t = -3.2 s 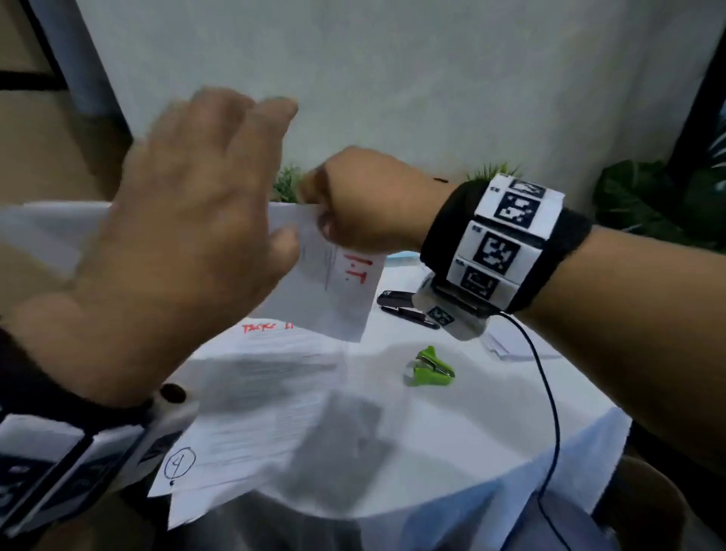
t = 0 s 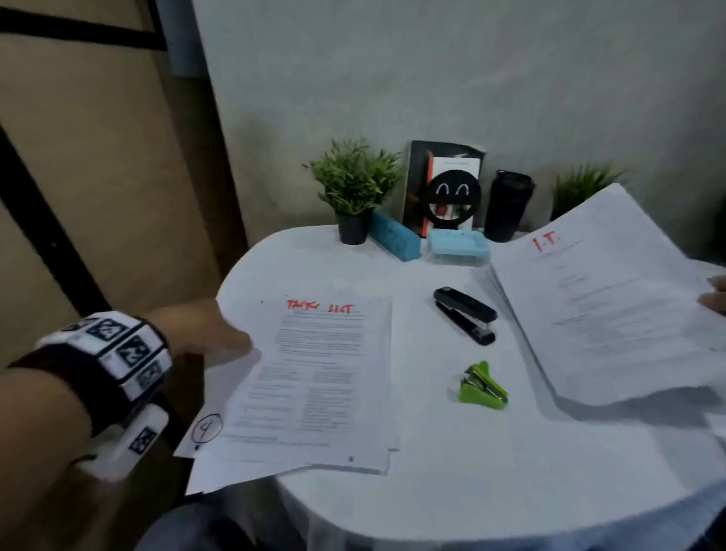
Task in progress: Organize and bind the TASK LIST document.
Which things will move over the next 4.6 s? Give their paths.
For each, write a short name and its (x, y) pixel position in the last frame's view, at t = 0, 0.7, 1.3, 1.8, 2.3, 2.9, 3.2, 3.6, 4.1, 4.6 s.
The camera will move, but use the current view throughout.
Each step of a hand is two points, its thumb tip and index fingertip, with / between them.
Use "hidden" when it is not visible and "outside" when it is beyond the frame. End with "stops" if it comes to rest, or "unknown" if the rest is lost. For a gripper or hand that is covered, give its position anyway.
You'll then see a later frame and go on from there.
paper document marked TASKS LIST: hidden (320, 362) (362, 288) (397, 287) (361, 276) (321, 219) (311, 172) (317, 157) (328, 172) (281, 203)
green staple remover: (483, 387) (489, 387) (526, 303) (528, 244) (560, 128) (358, 256) (345, 242) (344, 239) (339, 245) (446, 375)

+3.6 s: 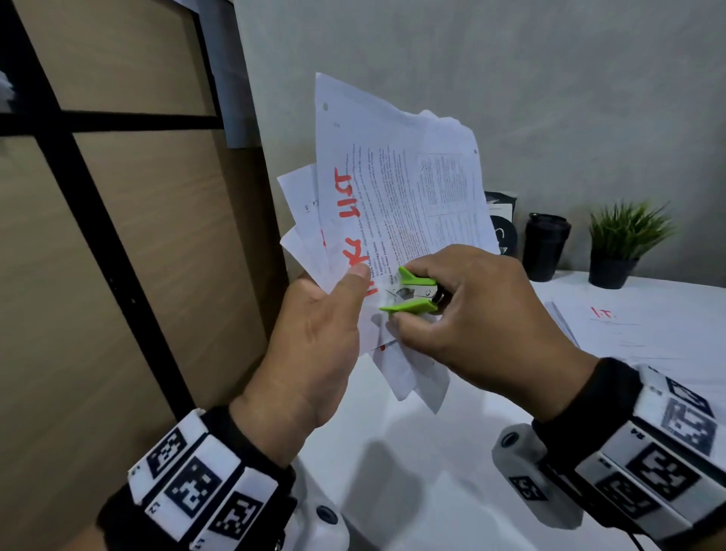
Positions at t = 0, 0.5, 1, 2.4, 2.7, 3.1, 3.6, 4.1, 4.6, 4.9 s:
paper document marked TASKS LIST: (397, 227) (404, 238) (354, 263) hidden hidden hidden hidden (440, 285) (335, 288) (340, 301)
green staple remover: (413, 293) (408, 298) (509, 422) (514, 426) (514, 426) (514, 426) (514, 426) (514, 426) (514, 426) (509, 421)
left hand: (374, 264)/(370, 241) (361, 268)/(379, 242) (327, 268)/(331, 245) unknown
right hand: (396, 313)/(413, 301) (391, 316)/(400, 302) (511, 449)/(502, 409) unknown

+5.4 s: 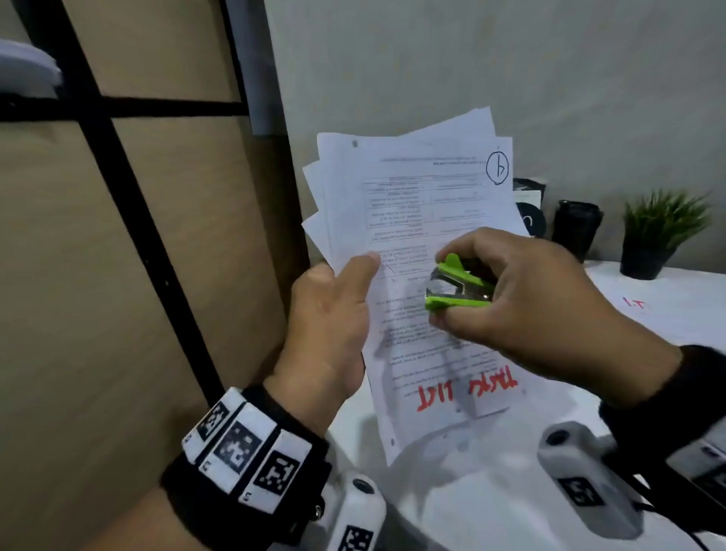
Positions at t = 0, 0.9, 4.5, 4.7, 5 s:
paper document marked TASKS LIST: (425, 278) (428, 281) hidden hidden (448, 315)
green staple remover: (457, 286) (424, 270) (557, 418) stops
right hand: (430, 319)/(433, 267) (402, 287)/(414, 269) unknown

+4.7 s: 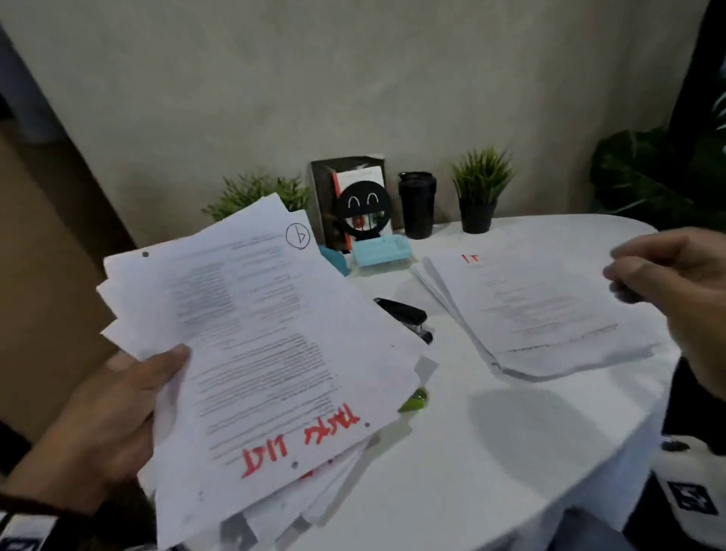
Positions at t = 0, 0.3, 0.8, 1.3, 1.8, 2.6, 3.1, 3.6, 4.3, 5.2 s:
paper document marked TASKS LIST: hidden (236, 338) (206, 356) (225, 299) (230, 322) (223, 296) (218, 298) (140, 357) (197, 369) (219, 391)
black stapler: (405, 318) (405, 318) (405, 318) (405, 318) (405, 318) (405, 318) (405, 318) (405, 318) (434, 130) (364, 218)

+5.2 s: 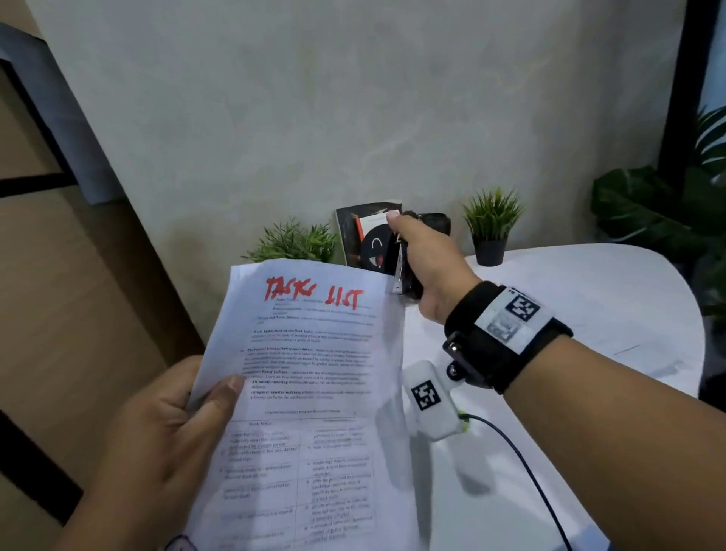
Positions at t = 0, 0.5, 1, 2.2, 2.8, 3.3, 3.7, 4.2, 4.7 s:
paper document marked TASKS LIST: (306, 415) (238, 395) (344, 363) (546, 327) (552, 317) (447, 276) (260, 303) (293, 348) (296, 353)
black stapler: (406, 261) (421, 357) hidden (423, 357) stops
pile of other white documents: (459, 319) (459, 319) (459, 319) (459, 319) (546, 383) (550, 296) (307, 466) (264, 220) (269, 215)
left hand: (248, 369)/(251, 368) (140, 402)/(157, 385) (275, 330)/(282, 338) (515, 332)/(514, 335) (526, 325)/(520, 328) (434, 210)/(418, 212) (194, 323)/(212, 295) (230, 358)/(236, 327) (251, 373)/(252, 343)
right hand: (382, 223)/(374, 240) (403, 348)/(419, 342) (435, 327)/(422, 326) (583, 323)/(601, 313) (595, 308)/(585, 294) (496, 176)/(489, 182) (342, 277)/(354, 275) (336, 326)/(334, 302) (335, 343)/(332, 319)

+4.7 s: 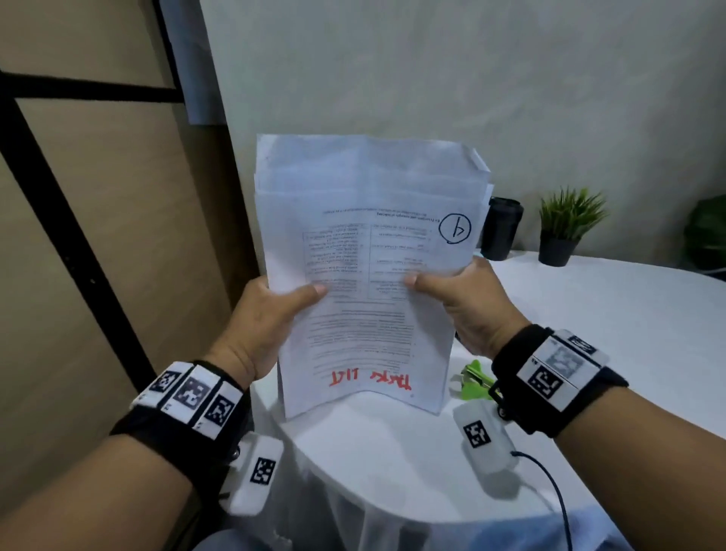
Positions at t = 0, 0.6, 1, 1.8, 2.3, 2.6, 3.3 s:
paper document marked TASKS LIST: (365, 284) (357, 236) (333, 274) (312, 308) (338, 293) (365, 328) (387, 341)
green staple remover: (476, 382) (476, 382) (476, 382) (476, 382) (476, 382) (476, 382) (490, 372)
pile of other white documents: (365, 157) (386, 122) (335, 191) (305, 211) (326, 383) (367, 373) (393, 402)
left hand: (326, 290)/(328, 268) (257, 256)/(263, 228) (244, 273)/(245, 243) (228, 269)/(233, 254) (288, 328)/(289, 312) (302, 359)/(305, 344) (320, 377)/(327, 366)
right hand: (403, 284)/(403, 263) (439, 237)/(439, 212) (422, 255)/(418, 234) (417, 280)/(415, 268) (382, 336)/(369, 306) (416, 339)/(417, 329) (503, 392)/(491, 366)

